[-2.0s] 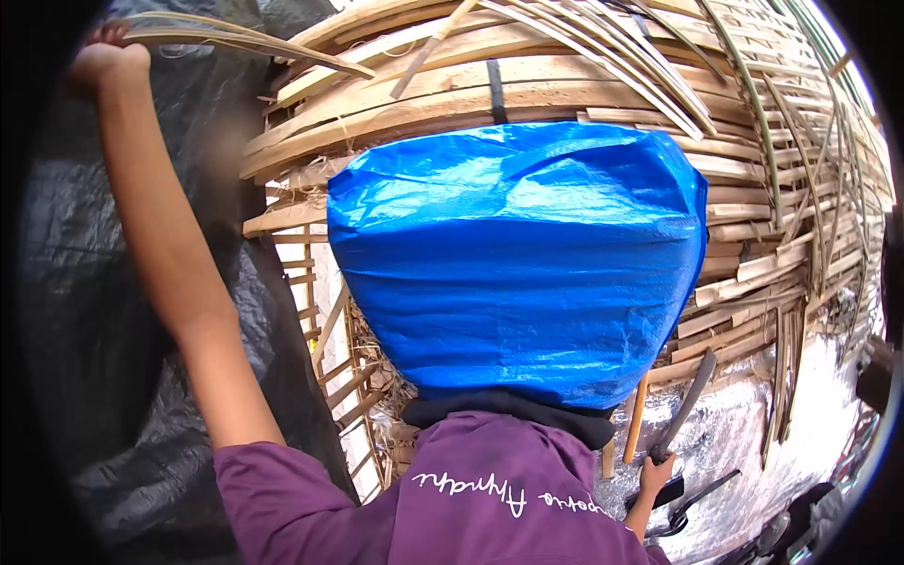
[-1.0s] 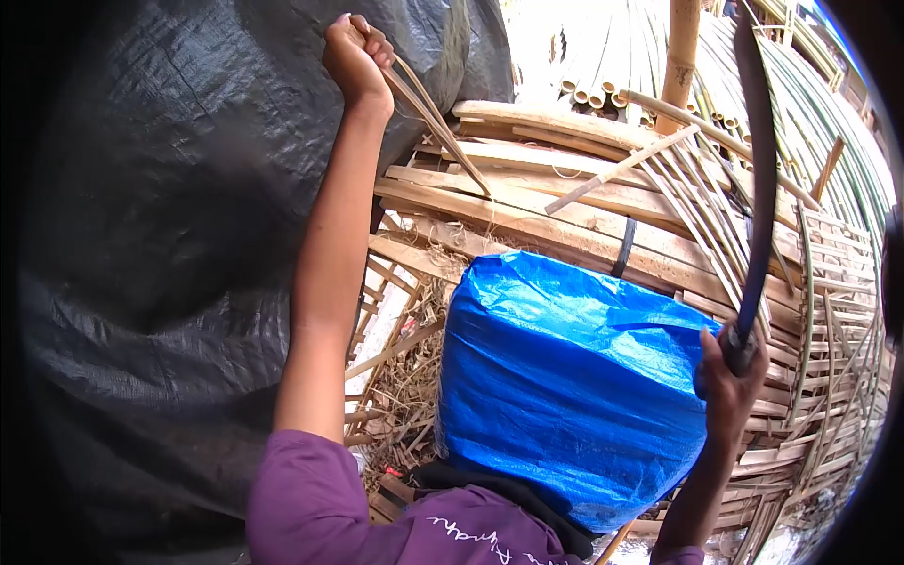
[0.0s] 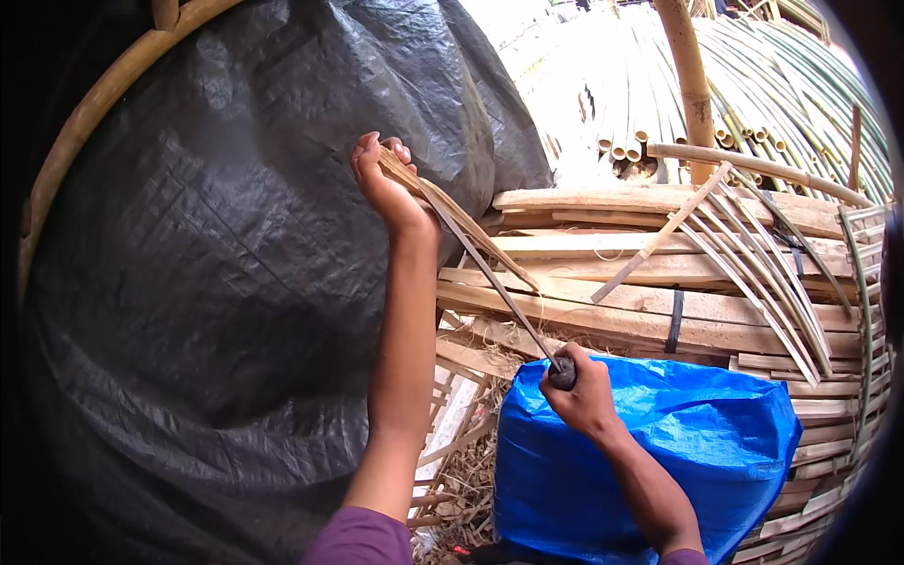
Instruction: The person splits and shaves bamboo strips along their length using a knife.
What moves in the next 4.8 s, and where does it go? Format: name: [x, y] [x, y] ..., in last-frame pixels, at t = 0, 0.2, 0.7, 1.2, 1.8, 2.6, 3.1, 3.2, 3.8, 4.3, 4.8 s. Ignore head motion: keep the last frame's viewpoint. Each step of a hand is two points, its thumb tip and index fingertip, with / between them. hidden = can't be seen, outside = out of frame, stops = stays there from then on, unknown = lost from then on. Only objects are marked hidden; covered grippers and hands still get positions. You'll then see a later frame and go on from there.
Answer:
long knife with dark handle: [497, 285] [494, 286] [507, 297] [493, 268] [529, 286] [541, 301] [545, 308] [546, 307] [550, 311] [514, 292] [547, 302]
pale bamboo strip: [455, 212] [452, 216] [453, 224] [460, 223] [459, 232] [459, 246] [461, 244] [461, 246] [453, 248] [446, 259] [439, 253]
left hand: [366, 142]/[377, 139] [365, 146]/[375, 139] [352, 152]/[370, 164] [361, 147]/[379, 162] [355, 154]/[380, 168] [347, 177]/[374, 182] [347, 176]/[372, 184] [345, 178]/[370, 186] [340, 186]/[364, 193] [318, 210]/[343, 212] [314, 206]/[334, 211]
right hand: [543, 377]/[557, 363] [541, 378]/[554, 365] [552, 379]/[563, 371] [536, 347]/[545, 336] [559, 354]/[561, 351] [560, 363]/[561, 366] [572, 363]/[578, 360] [571, 363]/[577, 359] [572, 364]/[577, 363] [551, 353]/[552, 350] [569, 355]/[576, 349]

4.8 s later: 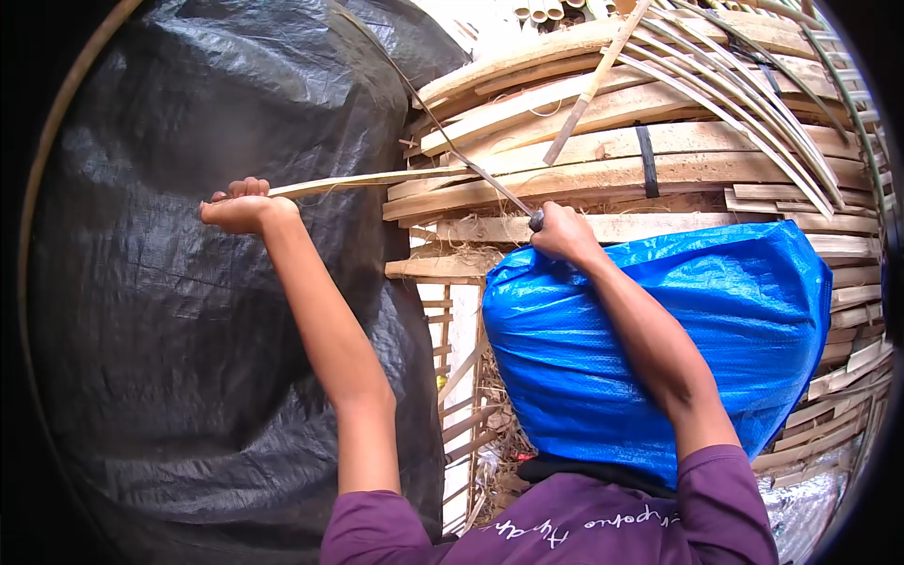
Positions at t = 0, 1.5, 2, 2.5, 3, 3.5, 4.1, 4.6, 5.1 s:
long knife with dark handle: [493, 182] [416, 180] [376, 193] [391, 187] [428, 177] [466, 173] [501, 183] [487, 185] [369, 207]
pale bamboo strip: [346, 181] [350, 165] [358, 181] [357, 182] [359, 182] [360, 192] [354, 198] stops
left hand: [205, 207]/[226, 199] [199, 169]/[230, 164] [203, 211]/[239, 200] [205, 212]/[241, 200] [207, 212]/[248, 204] [212, 233]/[251, 227] [210, 235]/[246, 232] [204, 243]/[243, 238] [210, 237]/[247, 230]
right hand: [539, 232]/[545, 222] [487, 233]/[496, 218] [472, 244]/[481, 219] [484, 236]/[493, 221] [500, 231]/[508, 218] [516, 230]/[520, 226] [544, 230]/[552, 228] [528, 231]/[533, 233] [457, 253]/[467, 243]

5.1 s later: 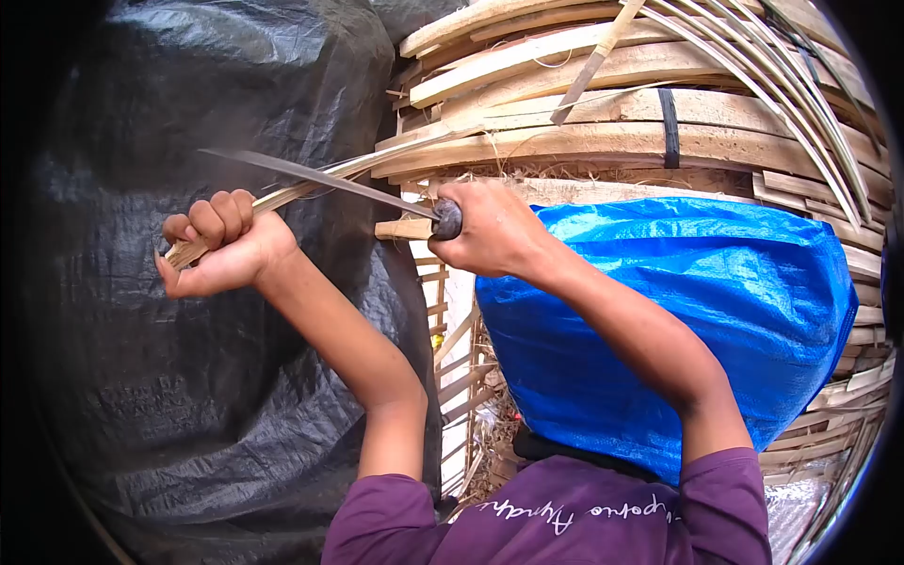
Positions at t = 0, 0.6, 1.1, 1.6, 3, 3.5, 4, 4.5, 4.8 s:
long knife with dark handle: [339, 184] [309, 221] [426, 168] [450, 145] [493, 138] [498, 145] [445, 143] [507, 144] [386, 142]
pale bamboo strip: [318, 179] [314, 209] [315, 225] [322, 206] [317, 175] [317, 156] [315, 154] [322, 153] [307, 156]
left hand: [156, 257]/[196, 238] [174, 295]/[210, 272] [193, 309]/[223, 290] [176, 295]/[211, 271] [149, 251]/[192, 226] [152, 208]/[184, 196] [150, 203]/[181, 190] [154, 206]/[186, 194] [142, 220]/[178, 200]
right hand: [446, 235]/[459, 221] [416, 258]/[427, 244] [511, 218]/[519, 214] [521, 195]/[527, 194] [525, 196]/[530, 202] [551, 200]/[559, 195] [518, 201]/[524, 196] [548, 205]/[557, 204] [459, 207]/[473, 184]

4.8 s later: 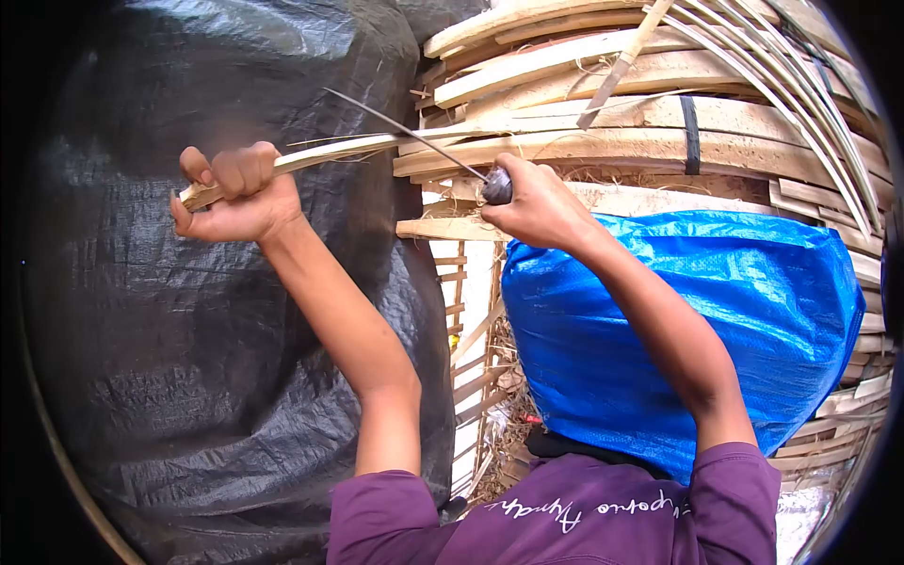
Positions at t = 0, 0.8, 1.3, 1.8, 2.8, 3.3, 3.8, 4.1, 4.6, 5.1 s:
long knife with dark handle: [420, 138] [352, 138] [310, 186] [320, 177] [381, 176] [448, 133] [495, 130] [364, 167] [372, 172] [367, 180]
pale bamboo strip: [343, 148] [332, 156] [330, 167] [339, 168] [353, 181] [347, 160] [353, 160] [364, 164] [357, 163] [353, 175]
left hand: [169, 204]/[207, 186] [176, 196]/[177, 183] [168, 210]/[162, 186] [178, 208]/[160, 190] [191, 240]/[182, 231] [176, 208]/[166, 194] [187, 208]/[165, 199] [195, 220]/[179, 224] [191, 212]/[188, 217] [195, 234]/[185, 228]
right hand: [492, 205]/[504, 184] [467, 238]/[463, 197] [437, 266]/[434, 226] [452, 237]/[446, 202] [481, 218]/[479, 200] [526, 193]/[524, 171] [553, 196]/[551, 171] [483, 212]/[485, 189] [487, 213]/[486, 191] [473, 216]/[469, 199]

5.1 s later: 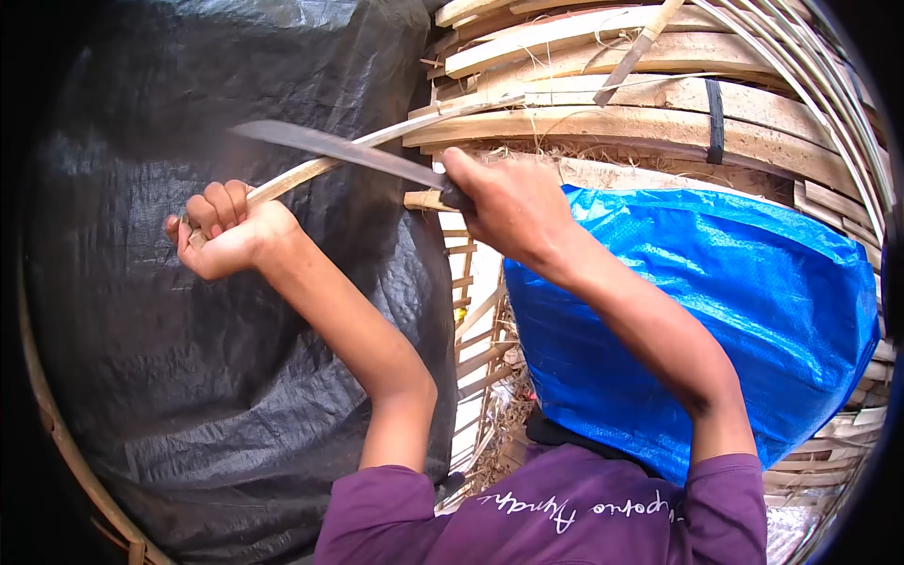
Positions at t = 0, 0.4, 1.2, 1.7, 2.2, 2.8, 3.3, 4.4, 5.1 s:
long knife with dark handle: [360, 155] [501, 104] [403, 136] [409, 134] [458, 120] [489, 112] [533, 105] [471, 108] [352, 112]
pale bamboo strip: [346, 150] [345, 143] [359, 139] [359, 146] [351, 151] [344, 130] [345, 123] [340, 120] [325, 134]
left hand: [184, 218]/[174, 213] [174, 209]/[171, 203] [171, 209]/[162, 207] [180, 220]/[175, 220] [185, 223]/[176, 217] [172, 188]/[166, 182] [166, 171]/[156, 159] [140, 187]/[157, 151] [166, 186]/[166, 171]
right hand: [474, 194]/[469, 175] [566, 171]/[564, 155] [515, 179]/[512, 159] [524, 179]/[522, 160] [545, 183]/[540, 160] [567, 178]/[564, 155] [577, 171]/[579, 151] [535, 186]/[546, 181] [462, 155]/[474, 151]

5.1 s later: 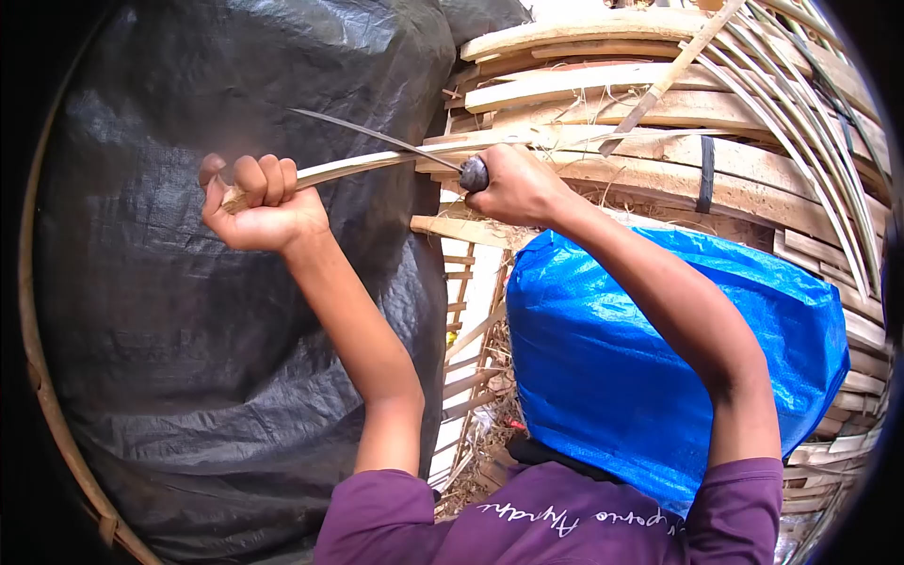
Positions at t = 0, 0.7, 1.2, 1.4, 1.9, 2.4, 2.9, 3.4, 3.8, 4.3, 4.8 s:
long knife with dark handle: [388, 140] [490, 142] [503, 144] [446, 155] [447, 158] [481, 149] [534, 150] [552, 157] [417, 156] [394, 163] [486, 147]
pale bamboo strip: [373, 160] [397, 164] [410, 177] [410, 175] [410, 176] [401, 172] [385, 172] [373, 159] [372, 150] [384, 162] [392, 164]
left hand: [218, 177]/[221, 163] [224, 201]/[232, 189] [237, 225]/[250, 211] [233, 228]/[248, 215] [232, 230]/[249, 220] [231, 214]/[242, 212] [224, 207]/[235, 199] [225, 173]/[233, 167] [215, 178]/[225, 161] [211, 215]/[233, 157] [217, 219]/[235, 163]
right hand: [481, 192]/[491, 189] [549, 207]/[559, 206] [558, 208]/[566, 210] [528, 212]/[534, 207] [527, 217]/[532, 214] [540, 209]/[548, 208] [575, 213]/[581, 213] [597, 219]/[599, 214] [508, 231]/[514, 213] [488, 243]/[492, 228] [549, 221]/[561, 219]

